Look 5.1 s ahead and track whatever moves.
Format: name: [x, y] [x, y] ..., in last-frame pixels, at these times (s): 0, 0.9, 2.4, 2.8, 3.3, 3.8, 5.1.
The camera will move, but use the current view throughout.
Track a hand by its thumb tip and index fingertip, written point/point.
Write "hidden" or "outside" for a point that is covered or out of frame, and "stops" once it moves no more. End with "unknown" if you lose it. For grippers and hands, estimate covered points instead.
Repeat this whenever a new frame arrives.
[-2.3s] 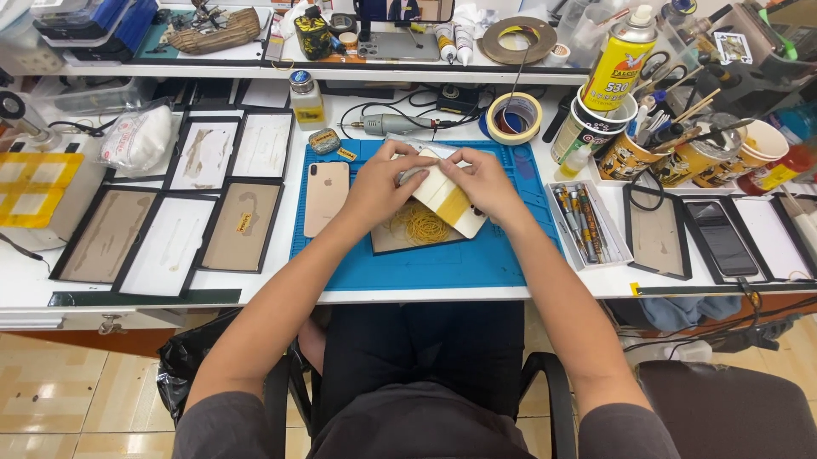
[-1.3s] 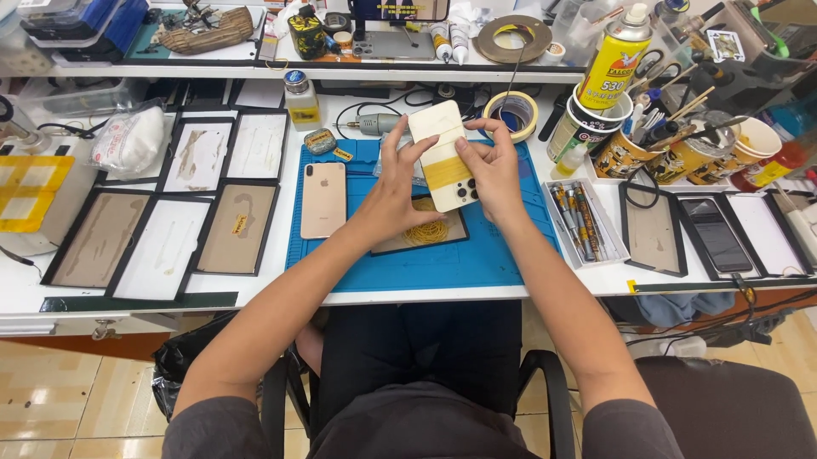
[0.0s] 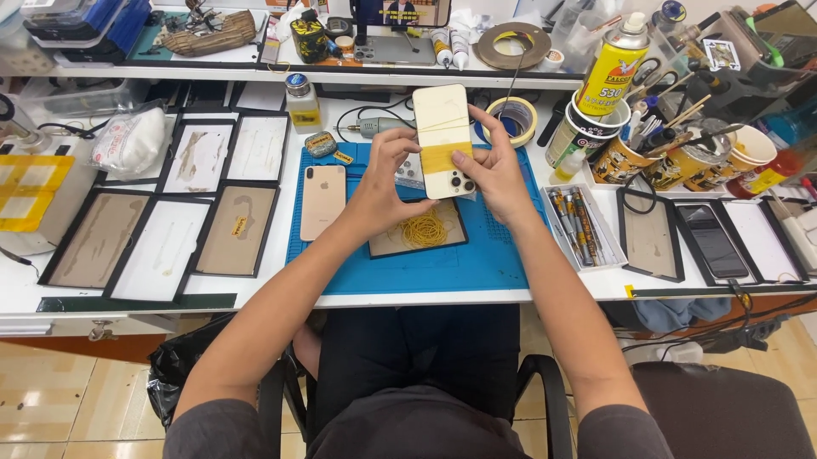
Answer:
cream-white smartphone wrapped with yellow bands: [444, 142] [441, 142] [449, 140] [460, 133] [449, 182] [437, 214] [450, 233]
thin yellow rubber band: hidden hidden hidden hidden hidden [417, 168] [431, 194]
left hand: [435, 198]/[419, 146] [439, 196]/[413, 156] [436, 195]/[414, 160] [433, 221]/[430, 215] [423, 186]/[425, 182] [422, 163]/[425, 159] [434, 175]/[417, 207]
right hand: [453, 154]/[471, 110] [455, 151]/[471, 128] [460, 145]/[469, 127] [471, 140]/[470, 133] [456, 157]/[452, 155] [433, 186]/[419, 175] [436, 203]/[437, 207]

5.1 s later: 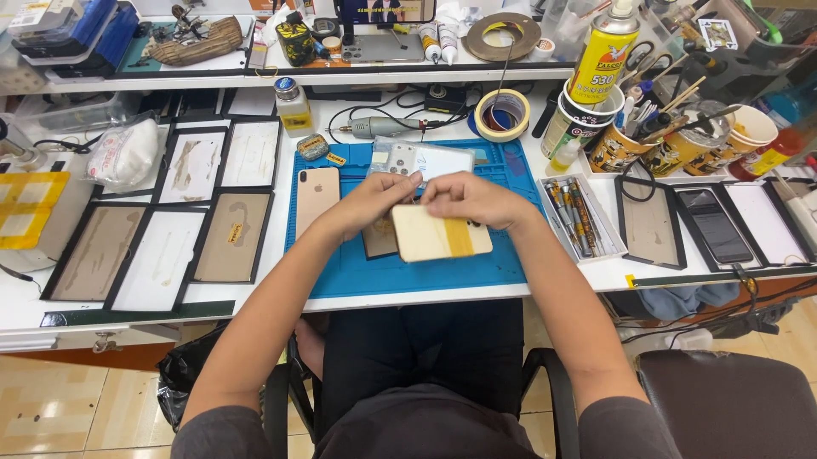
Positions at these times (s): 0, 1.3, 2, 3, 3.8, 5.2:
cream-white smartphone wrapped with yellow bands: [442, 231] [435, 145] stops
thin yellow rubber band: [420, 193] [431, 130] [432, 135] [431, 139] [434, 140] hidden
left hand: [421, 173]/[406, 206] [432, 202]/[416, 142] [434, 202]/[405, 158] [432, 200]/[407, 163] [429, 202]/[418, 140] [432, 197]/[400, 162]
right hand: [425, 202]/[427, 205] [453, 141]/[462, 127] [452, 142]/[464, 129] [449, 144]/[458, 130] [452, 141]/[459, 134] [452, 139]/[460, 137]

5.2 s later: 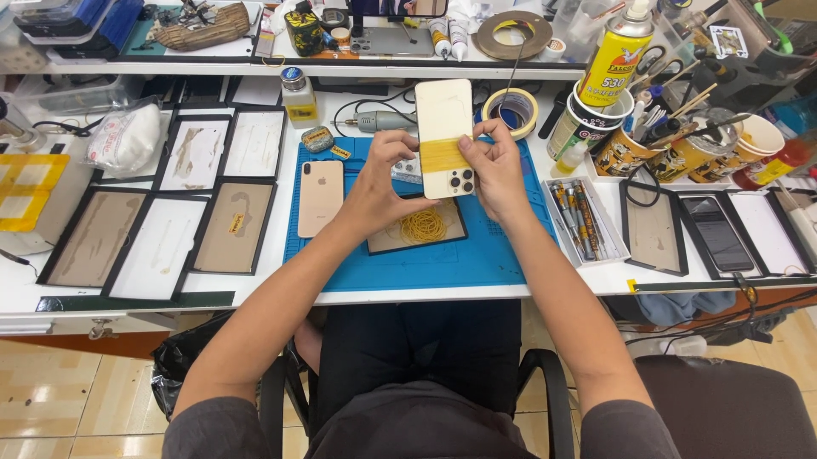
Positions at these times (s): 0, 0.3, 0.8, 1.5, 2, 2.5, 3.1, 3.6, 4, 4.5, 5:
cream-white smartphone wrapped with yellow bands: [446, 139] [445, 140] [465, 127] [450, 167] [433, 210] [433, 208] [460, 167] [451, 224] [451, 240] [445, 203] [437, 173]
thin yellow rubber band: hidden hidden hidden [427, 201] [410, 168] [416, 162] [435, 167] [424, 186] [442, 236] [433, 194] [430, 157]
left hand: [439, 194]/[410, 157] [441, 194]/[413, 160] [429, 210]/[423, 184] [425, 197]/[428, 193] [418, 168]/[419, 163] [410, 153]/[412, 153] [421, 167]/[416, 185] [430, 178]/[411, 207] [426, 195]/[421, 212] [422, 179]/[430, 166] [423, 176]/[420, 136]
right hand: [462, 137]/[470, 134] [462, 137]/[470, 135] [488, 124]/[479, 121] [464, 141]/[455, 141] [425, 182]/[414, 169] [429, 182]/[424, 185] [467, 145]/[461, 153] [433, 193]/[434, 199] [425, 221]/[422, 222] [440, 172]/[436, 169] [446, 157]/[443, 142]

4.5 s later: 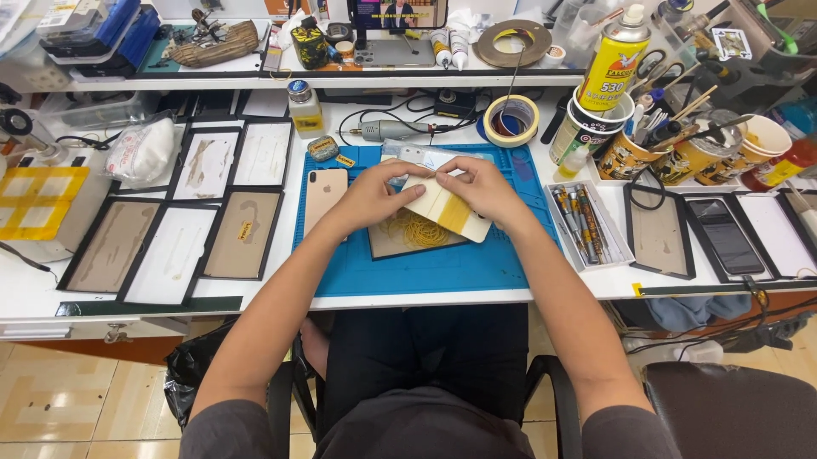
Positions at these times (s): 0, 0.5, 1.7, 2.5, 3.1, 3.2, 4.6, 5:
cream-white smartphone wrapped with yellow bands: [446, 208] [437, 178] [441, 153] [442, 150] [431, 176] [429, 186] [432, 216] [430, 212]
thin yellow rubber band: [433, 199] [429, 163] [440, 137] [440, 134] hidden hidden hidden hidden
left hand: [422, 184]/[430, 171] [422, 181]/[418, 143] [438, 207]/[418, 157] [436, 207]/[418, 158] [405, 204]/[396, 172] [401, 207]/[391, 178] [406, 215]/[404, 201] [405, 215]/[405, 207]
right hand: [439, 177]/[436, 175] [445, 163]/[442, 148] [461, 145]/[470, 136] [459, 144]/[467, 127] [447, 173]/[448, 154] [446, 184]/[447, 166] [457, 201]/[448, 199] [449, 207]/[442, 207]

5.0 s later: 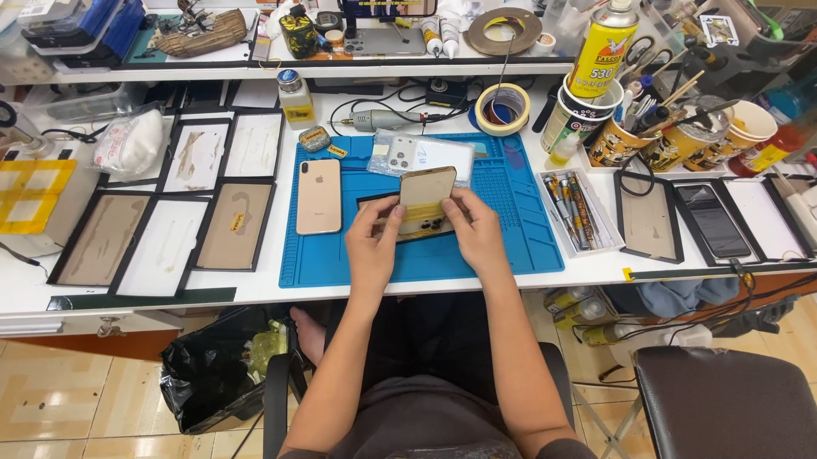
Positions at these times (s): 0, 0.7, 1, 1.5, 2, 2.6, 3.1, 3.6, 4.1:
cream-white smartphone wrapped with yellow bands: [425, 201] [425, 203] [423, 203] [423, 204] [432, 199] [585, 177] [570, 178] [552, 180] [534, 181]
left hand: [400, 205]/[400, 197] [403, 209]/[399, 192] [398, 207]/[399, 198] [398, 209]/[397, 200] [403, 212]/[399, 199] [440, 252]/[436, 238] [514, 358]/[522, 306] [509, 367]/[519, 352] [405, 226]/[403, 214]
right hand: [444, 197]/[437, 197] [443, 200]/[434, 199] [443, 201]/[435, 198] [442, 201]/[433, 198] [440, 211]/[442, 198] [593, 183]/[581, 159] [757, 211]/[785, 200] [792, 284]/outside [555, 174]/[546, 166]

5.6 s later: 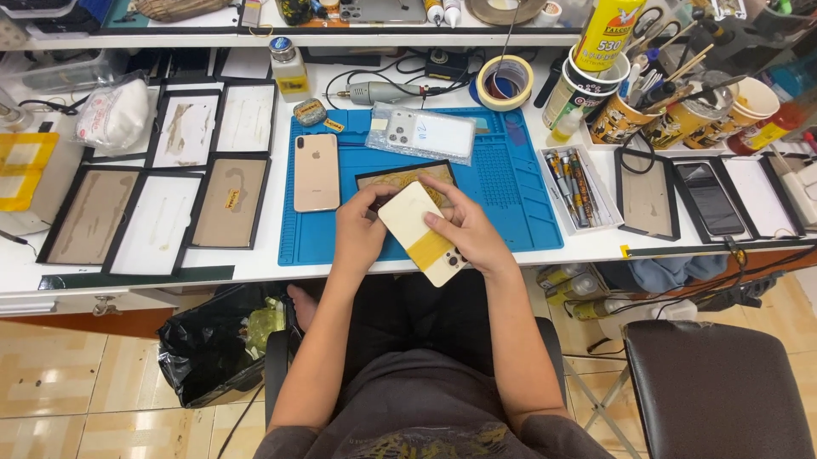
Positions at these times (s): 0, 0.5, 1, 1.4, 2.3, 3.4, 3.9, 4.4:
cream-white smartphone wrapped with yellow bands: [424, 233] [422, 243] [418, 256] [421, 264] [454, 220] [429, 261] [432, 236] [421, 197]
thin yellow rubber band: hidden hidden hidden [408, 220] [435, 232] [413, 249] [422, 223] [420, 180]
left hand: [398, 200]/[399, 190] [407, 201]/[406, 191] [396, 193]/[390, 184] [402, 210]/[394, 198] [429, 217]/[425, 236] [397, 215]/[404, 216] [407, 208]/[413, 204] [422, 221]/[393, 173]
right hand: [427, 217]/[424, 179] [422, 226]/[417, 213] [416, 244]/[414, 232] [417, 247]/[412, 236] [462, 193]/[452, 187] [422, 235]/[408, 218] [431, 206]/[427, 191] [438, 179]/[449, 150]

